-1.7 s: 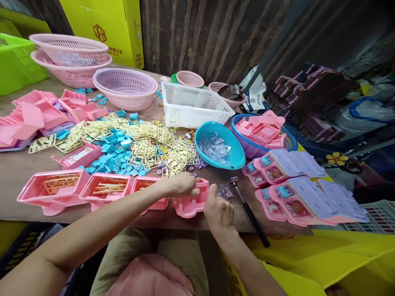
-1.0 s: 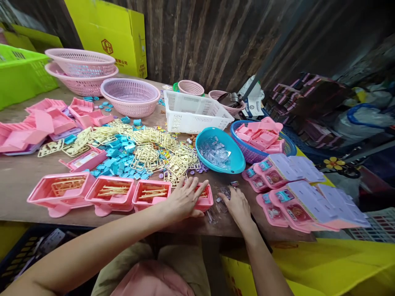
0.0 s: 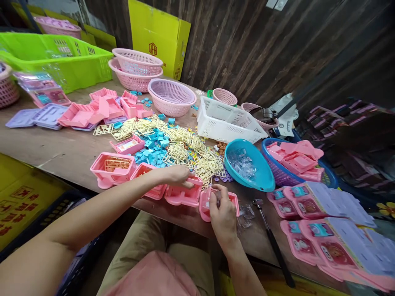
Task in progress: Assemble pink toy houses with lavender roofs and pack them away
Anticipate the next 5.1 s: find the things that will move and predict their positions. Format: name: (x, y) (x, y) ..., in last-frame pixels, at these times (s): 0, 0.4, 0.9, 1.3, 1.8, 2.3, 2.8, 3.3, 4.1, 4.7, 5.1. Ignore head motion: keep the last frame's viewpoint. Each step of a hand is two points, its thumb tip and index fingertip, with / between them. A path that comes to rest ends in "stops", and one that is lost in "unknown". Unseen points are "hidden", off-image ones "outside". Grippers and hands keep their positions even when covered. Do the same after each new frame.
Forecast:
clear plastic toy door: (213, 196) (205, 188) (204, 188) (204, 188) (202, 202) (199, 218) stops
clear plastic toy door: hidden hidden hidden hidden hidden hidden (249, 197) (174, 174) (167, 190) (161, 203) hidden
right hand: (212, 192)/(210, 188) (207, 190)/(206, 185) (206, 189)/(204, 186) (206, 188)/(205, 186) (205, 190)/(203, 186) (245, 214)/(245, 206) (253, 192)/(250, 191) (176, 173)/(176, 169) (166, 178)/(169, 172) (243, 220)/(244, 217) (209, 197)/(206, 194)

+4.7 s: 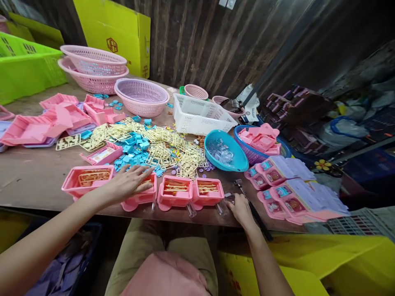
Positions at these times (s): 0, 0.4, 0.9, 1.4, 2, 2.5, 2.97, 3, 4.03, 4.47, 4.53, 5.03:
pink toy house body: (88, 181) (88, 181) (96, 184) (100, 180) (100, 178) (98, 185) (105, 187) (105, 187) (110, 196) stops
lavender toy roof: hidden hidden hidden hidden hidden hidden hidden hidden hidden outside outside (58, 143)
clear plastic toy door: hidden (188, 185) (124, 190) (116, 169) hidden hidden hidden hidden (119, 204) stops
left hand: (151, 183)/(155, 166) (167, 197)/(172, 169) (98, 192)/(97, 164) (96, 171)/(101, 162) (95, 171)/(104, 164) (97, 187)/(98, 160) (115, 199)/(118, 164) (115, 199)/(119, 165) (17, 146)/outside outside outside (50, 168)/(69, 157)
right hand: (229, 200)/(230, 197) (196, 187)/(193, 185) (124, 181)/(126, 183) (120, 165)/(122, 165) (121, 169)/(120, 166) (108, 183)/(112, 169) (137, 193)/(128, 177) (136, 192)/(128, 177) (142, 178)/(130, 168) (80, 164)/(69, 165) (76, 161)/(66, 162) (34, 156)/(53, 122)

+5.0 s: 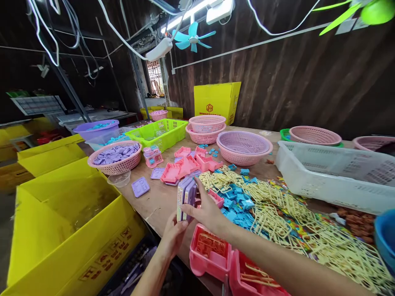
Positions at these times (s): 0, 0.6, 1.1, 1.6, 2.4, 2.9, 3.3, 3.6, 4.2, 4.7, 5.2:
lavender toy roof: (192, 196) (202, 240) (199, 244) (228, 270) stops
lavender toy roof: (188, 197) (180, 218) (184, 216) (242, 261) (268, 281) (255, 274) (288, 246) (279, 266) (298, 263) (300, 260) (263, 277)
lavender toy roof: (184, 199) (176, 217) (180, 216) (221, 234) (213, 253) (209, 251) (206, 269) (210, 243) (230, 239) hidden hidden
lavender toy roof: (181, 201) (174, 221) (178, 219) (215, 233) (214, 262) (209, 259) (205, 274) hidden hidden hidden hidden
left hand: (187, 220)/(192, 206) (178, 220)/(187, 215) (183, 220)/(190, 214) (225, 264)/(223, 233) (187, 225)/(210, 228) (188, 225)/(209, 227) (203, 228)/(218, 226) (261, 286)/(264, 285) (287, 288)/(275, 286) outside/(267, 285) (234, 279)/(230, 251)
right hand: (182, 206)/(191, 178) (201, 260)/(198, 218) (195, 254)/(196, 217) (225, 276)/(227, 211) (260, 295)/(247, 238) (245, 291)/(234, 241) (271, 250)/(260, 216) (267, 273)/(260, 238) (282, 267)/(279, 236) (278, 259)/(275, 227) outside/(235, 244)

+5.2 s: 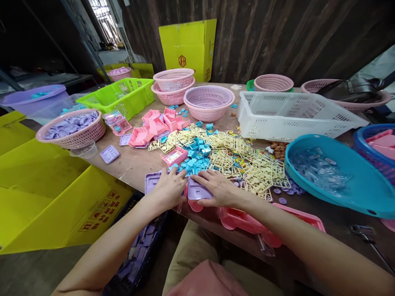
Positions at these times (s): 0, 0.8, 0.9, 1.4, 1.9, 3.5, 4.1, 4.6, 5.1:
lavender toy roof: hidden (170, 180) (170, 179) (216, 198) (243, 209) (252, 208) stops
lavender toy roof: hidden hidden hidden (211, 200) (239, 204) (215, 176) (282, 218) (280, 219) (294, 225)
left hand: (187, 197)/(186, 182) (188, 193)/(195, 185) (187, 193)/(193, 185) (205, 178)/(212, 169) (226, 218)/(243, 189) (207, 165)/(205, 165) (265, 229)/(283, 194) (265, 218)/(280, 200) (293, 234)/(289, 195)
right hand: (197, 204)/(190, 178) (194, 208)/(190, 179) (194, 209)/(190, 179) (214, 218)/(217, 174) (251, 227)/(239, 190) (266, 235)/(285, 206) (288, 247)/(280, 200) (280, 242)/(275, 204) (300, 232)/(294, 199)

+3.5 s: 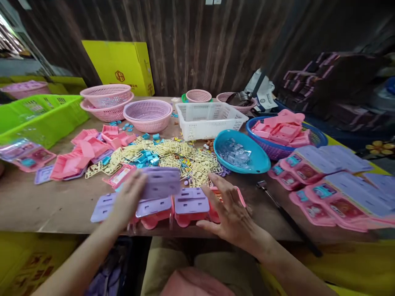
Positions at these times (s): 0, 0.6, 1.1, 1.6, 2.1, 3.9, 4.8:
pink toy house body: (225, 201) (225, 201) (225, 201) (225, 201) (225, 201) (225, 201) (227, 214)
lavender toy roof: (159, 183) (222, 196) (222, 197) (229, 198) stops
left hand: (143, 175)/(146, 176) (211, 211)/(215, 177) (210, 202)/(216, 183) (225, 205)/(219, 177) (179, 158)/(180, 160) (161, 151)/(161, 152) (223, 203)/(222, 193)
right hand: (201, 215)/(201, 187) (226, 217)/(213, 183) (223, 216)/(214, 188) (230, 202)/(222, 179) (199, 156)/(194, 157) unknown

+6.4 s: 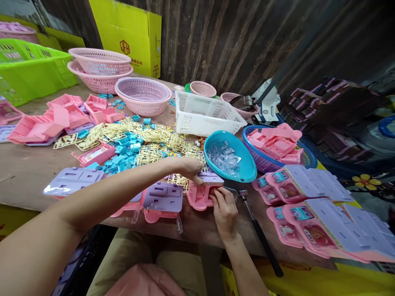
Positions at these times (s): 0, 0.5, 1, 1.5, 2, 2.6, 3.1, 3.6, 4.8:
pink toy house body: (203, 195) (205, 194) (204, 195) (203, 196) (221, 214) stops
pink toy house body: (160, 214) (160, 214) (160, 214) (160, 214) (160, 214) (163, 216) (169, 209) (175, 208) (176, 205)
lavender toy roof: (164, 197) (164, 197) (164, 197) (164, 197) (164, 197) (159, 191) (175, 191) (180, 185) (179, 183)
lavender toy roof: (210, 178) (210, 177) (212, 177) (213, 178) (231, 205) (229, 202) stops
clear plastic toy door: (230, 193) (230, 195) (215, 194) (215, 196) hidden hidden hidden hidden hidden
clear plastic toy door: (179, 224) (179, 224) (179, 224) (179, 224) (179, 224) hidden hidden hidden (187, 202)
left hand: (200, 184)/(192, 179) (200, 183)/(192, 179) (208, 190)/(197, 179) (216, 194)/(202, 182) (234, 194)/(230, 199) (183, 206)/(188, 209) (169, 207)/(170, 186) (180, 196)/(171, 190) (180, 194)/(172, 190)
right hand: (213, 194)/(210, 190) (233, 200)/(235, 196) (208, 196)/(216, 184) (208, 198)/(215, 190) (235, 220)/(254, 211) (186, 211)/(181, 194) (172, 220)/(174, 210) (180, 204)/(181, 204) (182, 206)/(190, 192)

